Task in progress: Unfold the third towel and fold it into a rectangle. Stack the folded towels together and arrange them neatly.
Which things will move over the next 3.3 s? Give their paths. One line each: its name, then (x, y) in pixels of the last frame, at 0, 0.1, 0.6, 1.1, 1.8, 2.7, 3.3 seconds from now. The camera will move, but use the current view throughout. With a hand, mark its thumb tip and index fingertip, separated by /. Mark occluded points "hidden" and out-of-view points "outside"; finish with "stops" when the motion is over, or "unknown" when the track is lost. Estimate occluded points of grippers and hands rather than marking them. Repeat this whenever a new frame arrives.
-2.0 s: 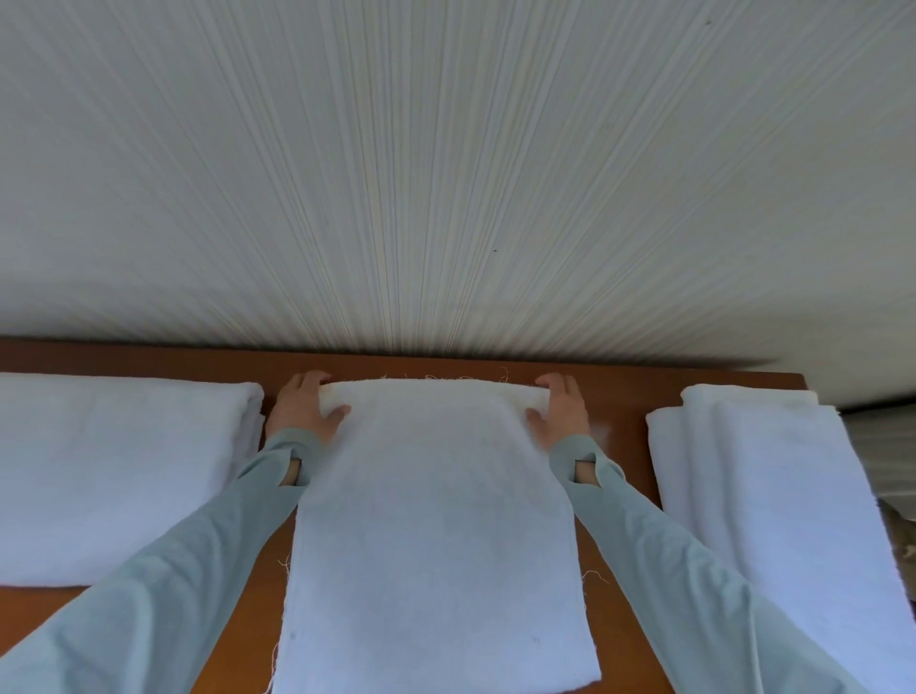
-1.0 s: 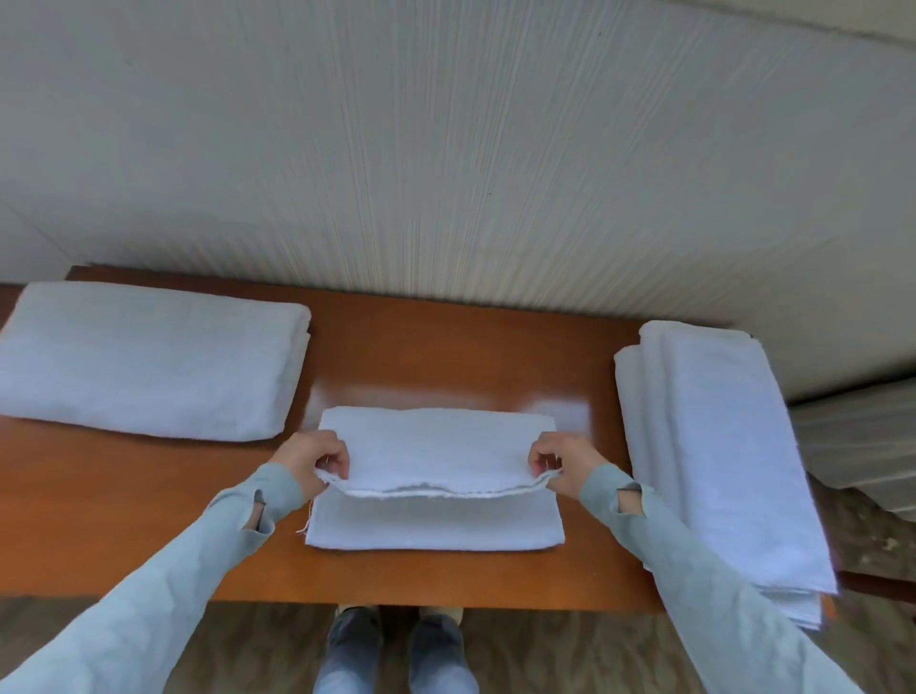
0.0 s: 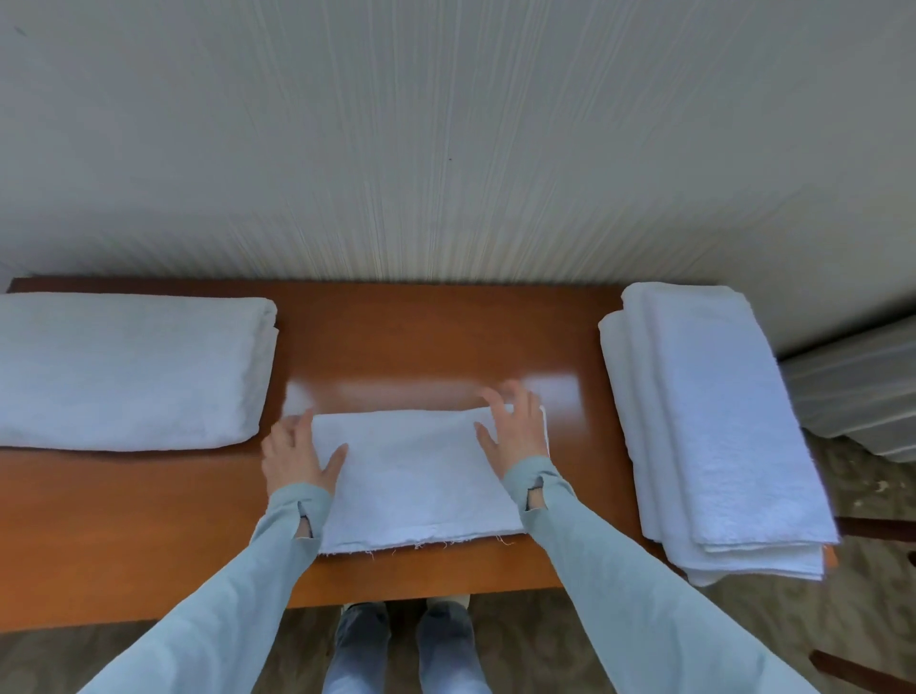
white towel with frayed edge: (419, 477) (422, 476) (425, 474) (431, 474) (795, 397) (735, 422) (715, 413)
stack of folded white towels: (716, 426) (716, 426) (716, 426) (716, 426) (716, 426) (612, 445) (601, 445)
left hand: (344, 448)/(311, 415) (371, 450)/(359, 408) (364, 439)/(347, 404) (350, 457)/(319, 440) (758, 247)/(744, 223) (648, 295)/(600, 294) (673, 307)/(624, 312)
right hand: (478, 425)/(483, 391) (452, 460)/(440, 424) (502, 436)/(504, 398) (520, 433)/(546, 425) (879, 494)/(904, 523) (749, 519)/(780, 579) (733, 491)/(752, 563)

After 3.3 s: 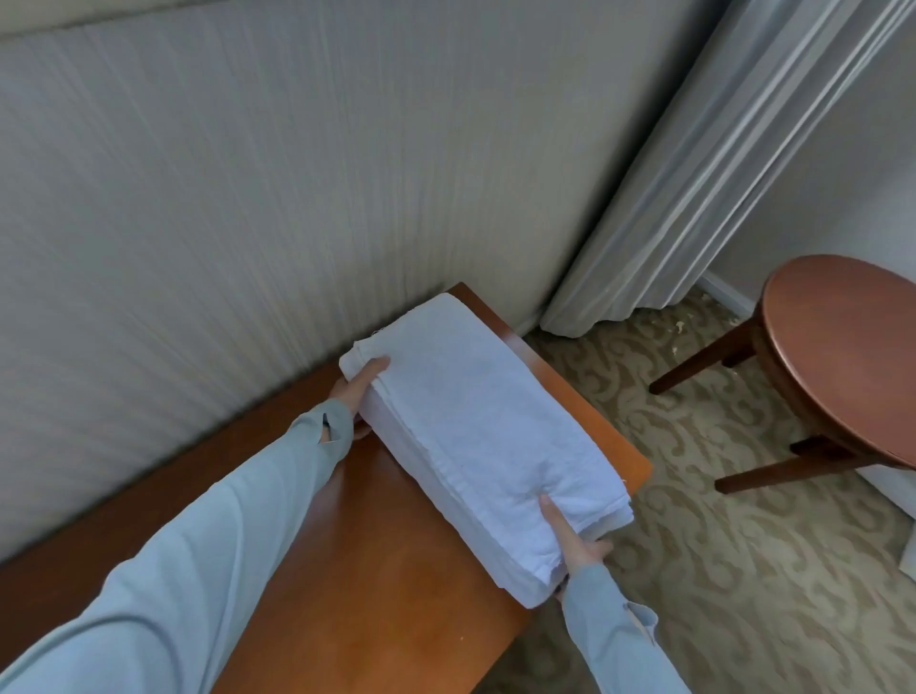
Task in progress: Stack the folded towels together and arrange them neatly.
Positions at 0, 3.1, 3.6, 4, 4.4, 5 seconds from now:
white towel with frayed edge: (487, 426) outside outside outside outside outside
stack of folded white towels: (441, 494) outside outside outside outside outside
right hand: (533, 497)/(594, 532) outside outside outside outside outside

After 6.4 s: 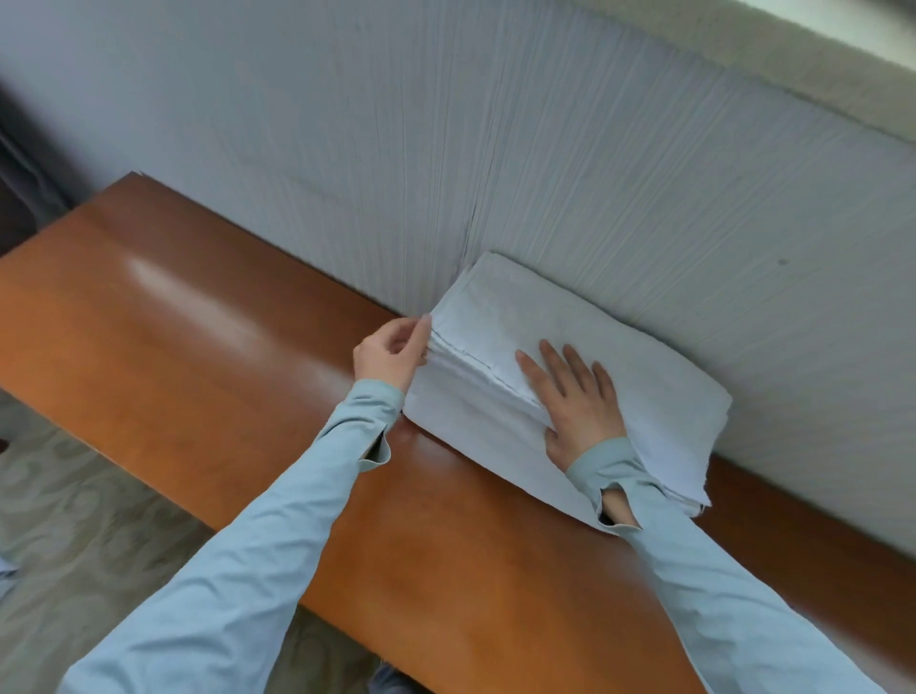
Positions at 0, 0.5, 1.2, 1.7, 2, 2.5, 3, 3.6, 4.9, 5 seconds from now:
white towel with frayed edge: (580, 365) (582, 356) (588, 351) (564, 339) (563, 350) (562, 354) (570, 358) (563, 357) (569, 358) (563, 361)
stack of folded white towels: (515, 418) (541, 428) (545, 422) (534, 422) (528, 432) (521, 431) (530, 434) (528, 434) (527, 444) (527, 444)
left hand: (427, 321)/(428, 337) (490, 329)/(437, 327) (502, 300)/(466, 300) (460, 300)/(450, 274) (464, 307)/(441, 291) (429, 290)/(424, 315) (421, 349)/(424, 346) (435, 377)/(429, 364) (520, 340)/(538, 310) (519, 350)/(537, 318)
right hand: (565, 444)/(531, 359) (658, 478)/(633, 398) (677, 467)/(630, 384) (657, 434)/(603, 379) (625, 482)/(592, 393) (575, 481)/(592, 393) (608, 506)/(597, 400) (674, 525)/(614, 418) (603, 389)/(602, 345) (581, 405)/(587, 358)

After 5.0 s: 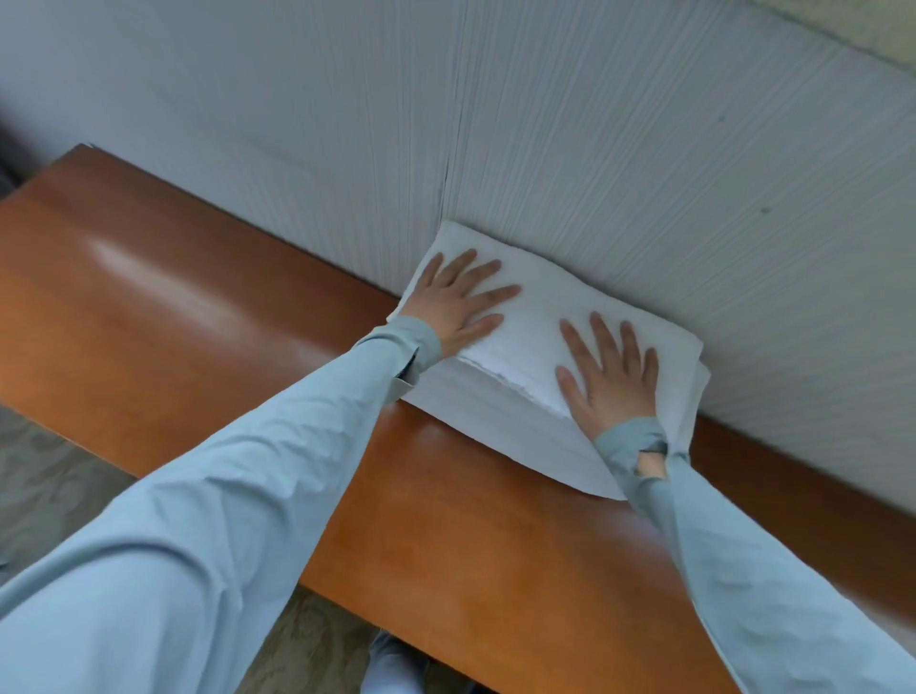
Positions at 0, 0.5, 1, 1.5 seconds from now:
white towel with frayed edge: (544, 325) (548, 330) (550, 336) (554, 340)
left hand: (499, 315)/(517, 282) (407, 399)/(393, 359) (546, 314)/(547, 280) (550, 348)/(549, 306)
right hand: (563, 368)/(568, 321) (517, 392)/(521, 345) (559, 380)/(566, 338) (567, 387)/(585, 330)

